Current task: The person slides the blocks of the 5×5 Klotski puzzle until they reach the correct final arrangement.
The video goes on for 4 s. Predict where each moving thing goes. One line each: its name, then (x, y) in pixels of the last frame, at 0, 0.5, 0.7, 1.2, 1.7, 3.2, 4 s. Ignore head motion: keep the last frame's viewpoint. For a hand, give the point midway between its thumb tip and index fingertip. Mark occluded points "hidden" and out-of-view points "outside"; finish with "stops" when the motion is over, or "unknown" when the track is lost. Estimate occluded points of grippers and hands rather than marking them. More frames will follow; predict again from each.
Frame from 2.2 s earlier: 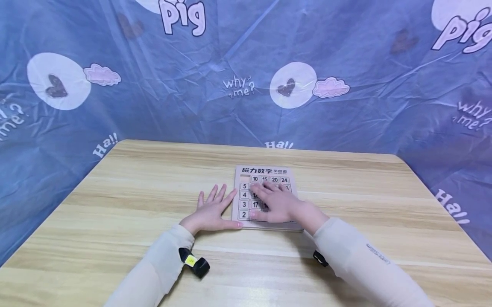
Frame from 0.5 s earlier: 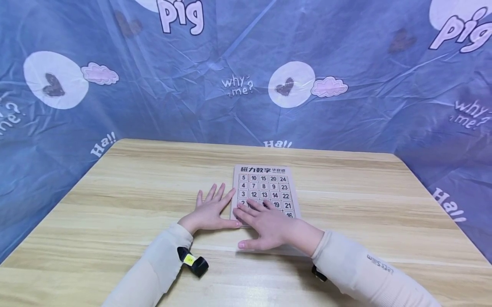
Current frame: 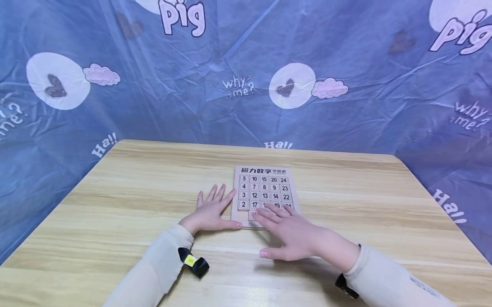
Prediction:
number tile 1: (254, 215) (254, 215) (254, 215) (248, 215) (243, 214) stops
number tile 6: hidden (267, 216) (267, 216) (260, 215) (255, 214) stops
number tile 11: hidden (278, 216) (278, 216) (271, 215) (267, 215) stops
number tile 16: (290, 216) (290, 216) (290, 216) (283, 216) (278, 216) stops

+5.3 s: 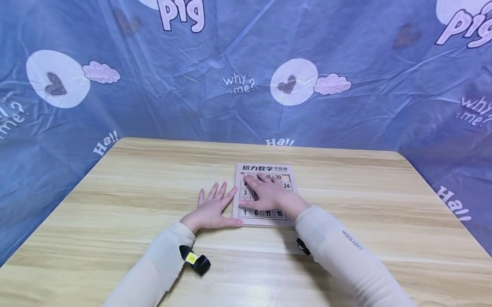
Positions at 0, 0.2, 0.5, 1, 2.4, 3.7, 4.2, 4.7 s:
number tile 1: (245, 212) (245, 212) (245, 212) (245, 212) (245, 203) stops

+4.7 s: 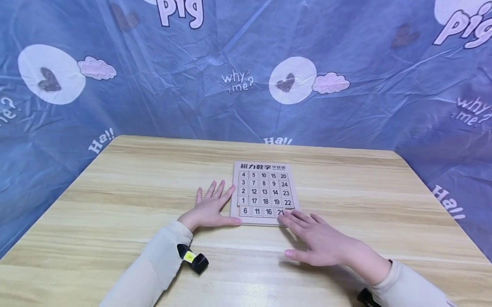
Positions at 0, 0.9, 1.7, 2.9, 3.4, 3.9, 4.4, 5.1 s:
number tile 4: (244, 175) (244, 175) (244, 175) (244, 175) (243, 174) hidden hidden (254, 175)
number tile 10: (264, 176) (264, 176) (264, 176) (264, 176) hidden hidden hidden (274, 176)
number tile 15: (274, 176) (274, 176) (274, 176) (274, 176) (274, 176) hidden hidden (284, 176)
number tile 22: (288, 202) hidden hidden (290, 213) stops

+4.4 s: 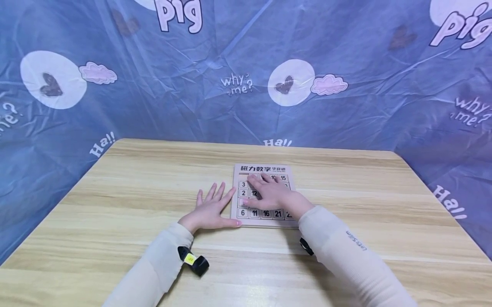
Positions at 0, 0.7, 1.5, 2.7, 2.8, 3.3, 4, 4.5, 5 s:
number tile 1: (243, 203) (243, 203) hidden (243, 193) stops
number tile 6: (243, 213) (243, 213) hidden (243, 202) stops
number tile 11: (254, 213) (254, 213) (254, 213) (254, 213) (254, 213) (254, 213) (247, 213) (243, 212) (243, 212)
number tile 16: (266, 214) (266, 214) (266, 214) (266, 214) (266, 214) (266, 214) (258, 213) stops
number tile 21: (278, 214) (278, 214) (278, 214) (278, 214) (278, 214) (278, 214) (270, 213) stops
number tile 22: (290, 215) (290, 215) (290, 215) hidden hidden (289, 214) (281, 213) (277, 214) (277, 214)

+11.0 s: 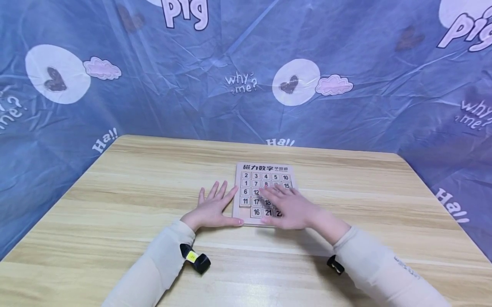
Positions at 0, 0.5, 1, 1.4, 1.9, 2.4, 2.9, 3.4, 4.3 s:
number tile 16: (257, 212) (257, 212) (257, 212) (253, 212) (245, 212) stops
number tile 21: (268, 213) (268, 213) (268, 213) (265, 212) (257, 212) stops
number tile 22: (280, 214) (280, 214) (280, 214) (276, 213) (268, 213) stops
number tile 23: (292, 215) (292, 215) (291, 214) (288, 214) (279, 213) stops
number tile 24: (290, 204) (290, 204) (290, 204) (290, 204) (290, 204) (290, 204) (290, 204) (291, 211) (292, 215)
right hand: (264, 205) (294, 204) (298, 231) (293, 236) (284, 235) (292, 190) (288, 184) (287, 192) (273, 188)

